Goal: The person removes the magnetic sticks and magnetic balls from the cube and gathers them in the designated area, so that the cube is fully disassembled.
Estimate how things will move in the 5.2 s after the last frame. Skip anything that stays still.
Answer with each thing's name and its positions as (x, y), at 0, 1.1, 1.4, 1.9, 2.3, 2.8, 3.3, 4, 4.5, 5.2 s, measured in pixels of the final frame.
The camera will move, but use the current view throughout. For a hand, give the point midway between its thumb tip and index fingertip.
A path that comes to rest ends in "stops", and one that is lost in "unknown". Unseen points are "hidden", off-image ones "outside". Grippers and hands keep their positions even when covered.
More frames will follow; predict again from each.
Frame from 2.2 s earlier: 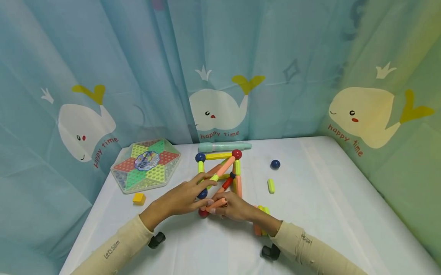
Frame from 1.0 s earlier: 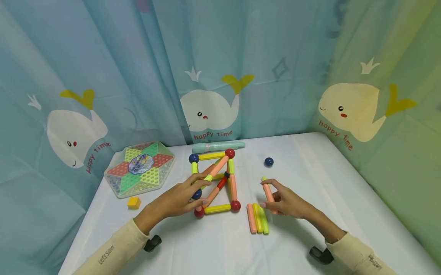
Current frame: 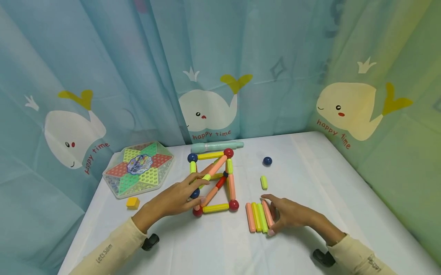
right hand: (272, 215) (270, 218) (270, 213) (270, 198) (258, 181) (239, 166) stops

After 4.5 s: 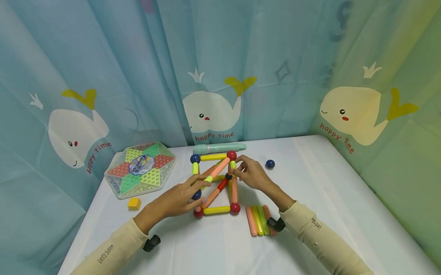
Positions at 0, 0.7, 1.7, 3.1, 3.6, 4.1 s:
short green magnetic stick: (233, 167) (234, 167) (245, 166) (272, 184) (271, 184) hidden
right hand: (241, 167) (241, 168) (251, 166) (277, 188) (278, 186) (259, 186)

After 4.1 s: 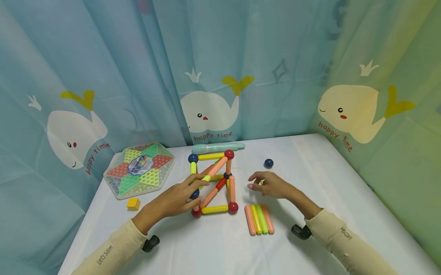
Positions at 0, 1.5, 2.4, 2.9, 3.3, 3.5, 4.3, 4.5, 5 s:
long pink magnetic stick: (232, 189) (253, 185) (275, 214) stops
right hand: (257, 185) (259, 186) (280, 215) (280, 217) (279, 216) (279, 212) (259, 165) (249, 159) (237, 157)

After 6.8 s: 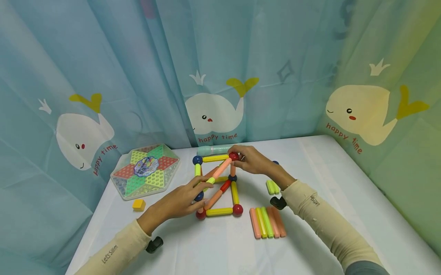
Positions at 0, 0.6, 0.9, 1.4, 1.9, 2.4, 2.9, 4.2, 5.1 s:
right hand: (238, 160) (238, 159) (237, 159) (238, 159) (238, 159) (238, 158) (237, 157) (240, 157) (242, 152)

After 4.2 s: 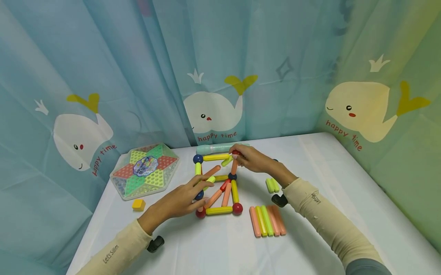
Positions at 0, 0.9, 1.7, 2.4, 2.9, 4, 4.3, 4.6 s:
red magnetic ball: (236, 152) (239, 150) (268, 147) (291, 161) (287, 162) stops
short green magnetic stick: (227, 161) (230, 158) (272, 161) (300, 163) hidden (291, 179) (285, 184) (283, 189)
right hand: (239, 156) (242, 151) (272, 147) (295, 163) (292, 164) (295, 181) (291, 187) (289, 190)

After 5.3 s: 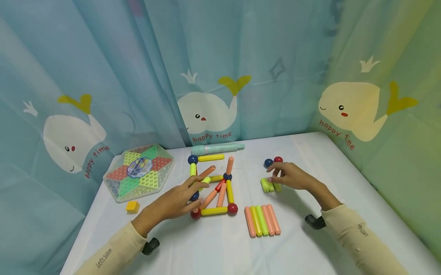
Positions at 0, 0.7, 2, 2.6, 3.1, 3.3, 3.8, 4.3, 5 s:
long pink magnetic stick: (222, 196) (222, 196) (217, 201) (215, 197) (223, 181) (241, 180) (284, 210) (280, 218) (280, 219)
right hand: (275, 179) (226, 193) (226, 202) (224, 198) (231, 185) (243, 176) (285, 203) (282, 210) (278, 182)

